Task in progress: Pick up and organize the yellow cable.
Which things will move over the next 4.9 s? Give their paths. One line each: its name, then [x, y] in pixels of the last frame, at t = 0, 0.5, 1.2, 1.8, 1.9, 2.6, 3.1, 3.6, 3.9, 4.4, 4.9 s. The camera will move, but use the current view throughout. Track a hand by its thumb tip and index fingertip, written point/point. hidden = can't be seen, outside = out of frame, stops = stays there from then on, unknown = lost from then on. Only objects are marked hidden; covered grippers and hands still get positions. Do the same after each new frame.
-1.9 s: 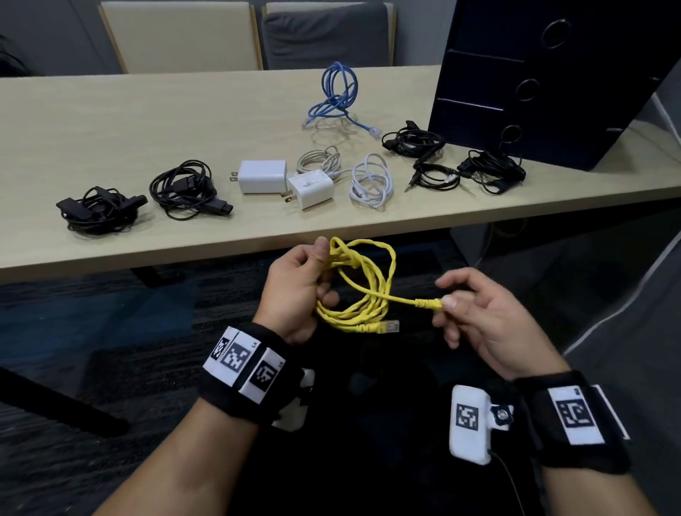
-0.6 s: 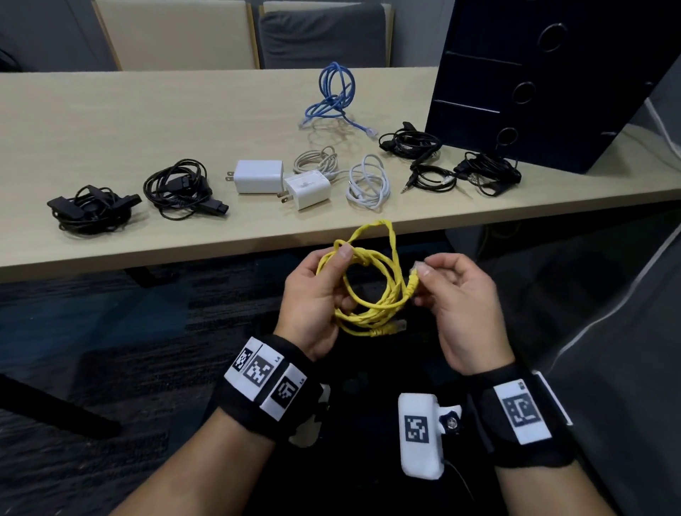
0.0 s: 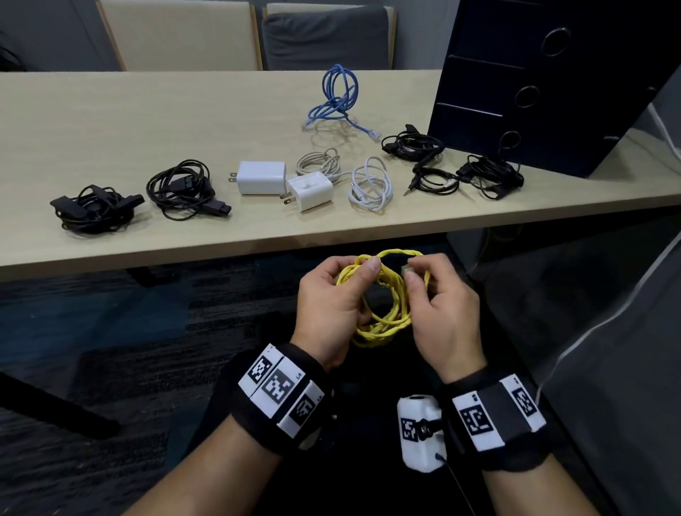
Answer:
yellow ethernet cable: [381, 298] [384, 290] [390, 277] [369, 268] [359, 268] [369, 273] [383, 281] [369, 276] [368, 271] [377, 277] [380, 288]
left hand: [374, 261]/[371, 265] [382, 264]/[374, 254] [377, 269]/[348, 241] [353, 261]/[349, 250] [343, 264]/[339, 251] [363, 271]/[354, 243] [368, 273]/[366, 248] [351, 273]/[351, 250] [355, 265]/[349, 241] [368, 274]/[364, 241] [378, 272]/[377, 241]
right hand: [409, 272]/[408, 262] [400, 273]/[422, 255] [422, 251]/[414, 260] [370, 318]/[370, 311] [374, 320]/[376, 323] [408, 286]/[406, 276] [402, 303]/[407, 297] [403, 309]/[400, 279] [398, 296]/[406, 289] [435, 262]/[424, 247] [389, 278]/[394, 275]

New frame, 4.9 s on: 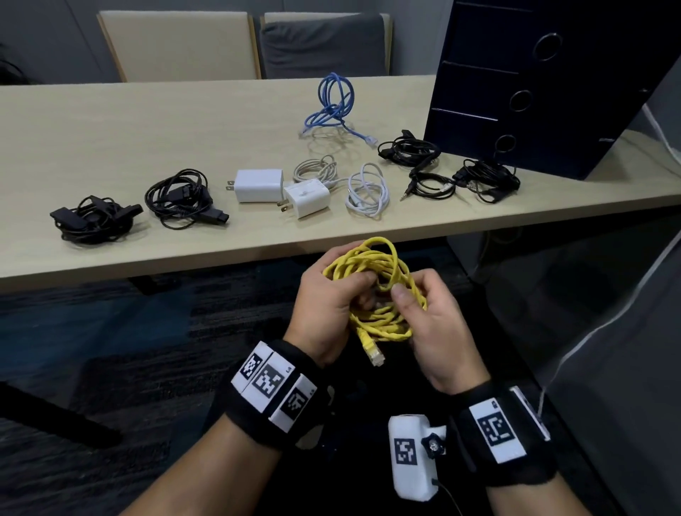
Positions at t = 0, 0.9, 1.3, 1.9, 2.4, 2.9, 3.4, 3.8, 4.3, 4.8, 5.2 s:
yellow ethernet cable: [378, 294] [389, 301] [403, 296] [402, 285] [421, 260] [380, 187] [244, 86] [198, 83] [202, 157] [223, 148] [222, 139]
left hand: [375, 278]/[373, 247] [375, 288]/[387, 257] [399, 288]/[384, 251] [384, 272]/[387, 219] [407, 243]/[422, 214] [368, 166]/[379, 129] [220, 85]/[210, 83] [184, 94]/[199, 104] [194, 146]/[199, 157] [201, 145]/[204, 152] [219, 161]/[216, 146]
right hand: [386, 283]/[391, 281] [424, 273]/[417, 263] [435, 258]/[418, 262] [428, 260]/[414, 263] [454, 229]/[433, 243] [421, 164]/[402, 175] [240, 88]/[241, 91] [201, 90]/[209, 85] [231, 171]/[224, 163] [225, 123]/[223, 108] [231, 128]/[232, 119]

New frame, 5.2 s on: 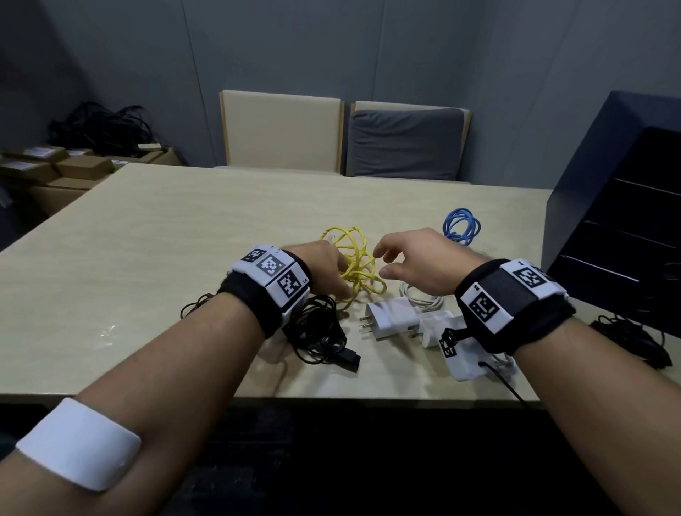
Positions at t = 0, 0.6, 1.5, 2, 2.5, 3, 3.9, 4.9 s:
yellow ethernet cable: [354, 264] [356, 203] outside outside outside outside outside outside
left hand: [351, 289]/[344, 265] [358, 225]/[353, 200] outside outside outside outside/[510, 467] outside/[533, 489] outside
right hand: [376, 269]/[373, 254] [399, 249]/[405, 236] outside outside outside/[571, 496] [549, 515]/[577, 477] outside outside

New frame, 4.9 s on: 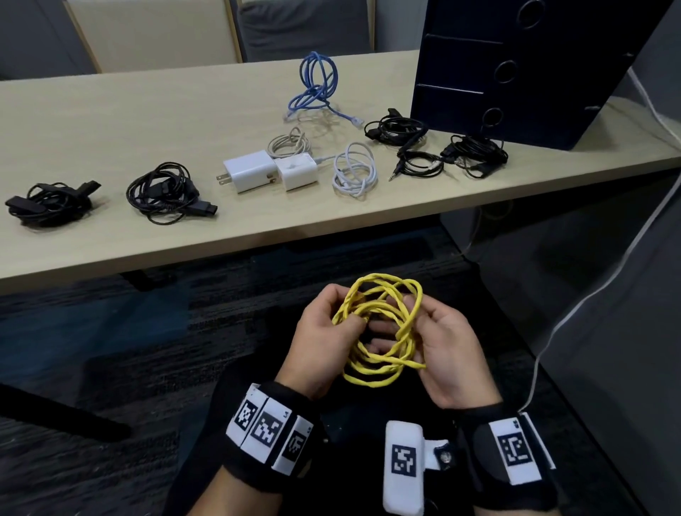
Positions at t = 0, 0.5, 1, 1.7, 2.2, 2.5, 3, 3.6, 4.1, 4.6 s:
yellow ethernet cable: [380, 328] [381, 347] [385, 354] [360, 326] [369, 331] [378, 334] [371, 344] [374, 356] [375, 372] [380, 376]
left hand: [365, 319]/[366, 304] [370, 332]/[370, 312] [378, 335]/[378, 321] [352, 315]/[349, 299] [355, 317]/[360, 313] [368, 318]/[375, 307] [367, 330]/[364, 311] [382, 332]/[377, 301] [384, 340]/[381, 302] [377, 318]/[392, 307]
right hand: [403, 296]/[382, 301] [398, 318]/[382, 328] [397, 319]/[387, 324] [443, 307]/[432, 309] [420, 288]/[426, 298] [411, 326]/[398, 316] [452, 306]/[461, 303] [393, 329]/[378, 297] [373, 325]/[375, 317] [380, 313]/[387, 321]

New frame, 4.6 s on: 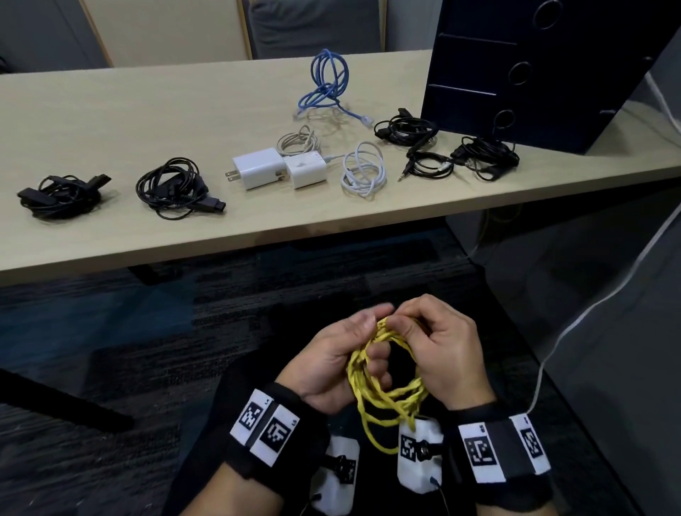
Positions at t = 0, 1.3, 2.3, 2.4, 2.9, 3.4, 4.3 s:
yellow ethernet cable: [384, 378] [345, 316] [379, 371] [377, 371] [362, 328] [379, 328] [371, 295]
left hand: [383, 320]/[399, 309] [325, 282]/[321, 255] [386, 305]/[382, 322] [376, 297]/[373, 322] [339, 271]/[345, 295] [350, 280]/[365, 301] [361, 279]/[351, 309]
right hand: [386, 315]/[393, 323] [422, 320]/[422, 300] [370, 317]/[372, 305] [373, 324]/[387, 287] [400, 344]/[402, 360] [448, 302]/[430, 309] [359, 318]/[367, 323]

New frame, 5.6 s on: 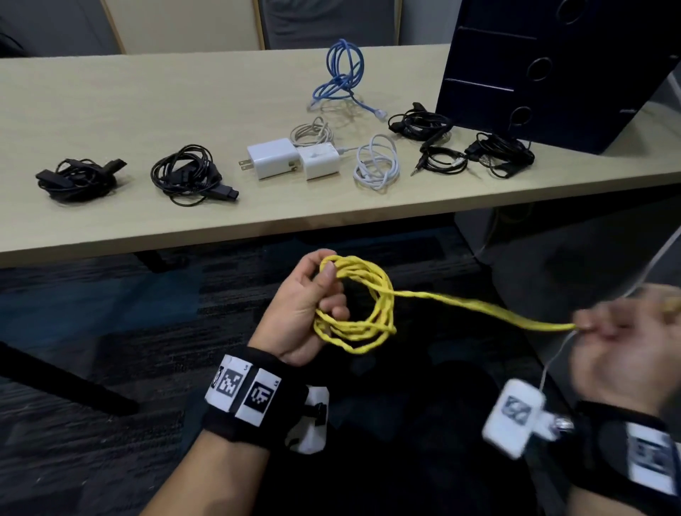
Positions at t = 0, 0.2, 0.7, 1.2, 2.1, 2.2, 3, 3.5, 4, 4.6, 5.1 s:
yellow ethernet cable: [360, 302] [363, 283] [357, 288] [358, 291] [364, 285] [366, 285] [361, 270] [304, 274] [356, 268] [386, 283] [367, 277]
left hand: [330, 264]/[332, 255] [326, 245]/[334, 239] [336, 260]/[334, 258] [346, 265]/[342, 263] [338, 255]/[337, 255] [340, 257]/[340, 256] [345, 260]/[338, 254] [278, 263]/[273, 260] [325, 260]/[342, 259] [351, 263]/[363, 258] [349, 256]/[350, 253]
right hand: [613, 304]/[625, 309] [409, 342]/[422, 327] [489, 282]/[464, 286] [435, 287]/[493, 239] [403, 334]/[395, 326] [405, 338]/[400, 337] [356, 319]/[353, 289] [396, 311]/[384, 321] [392, 307]/[388, 314] [385, 284]/[371, 278] [381, 292]/[375, 289]

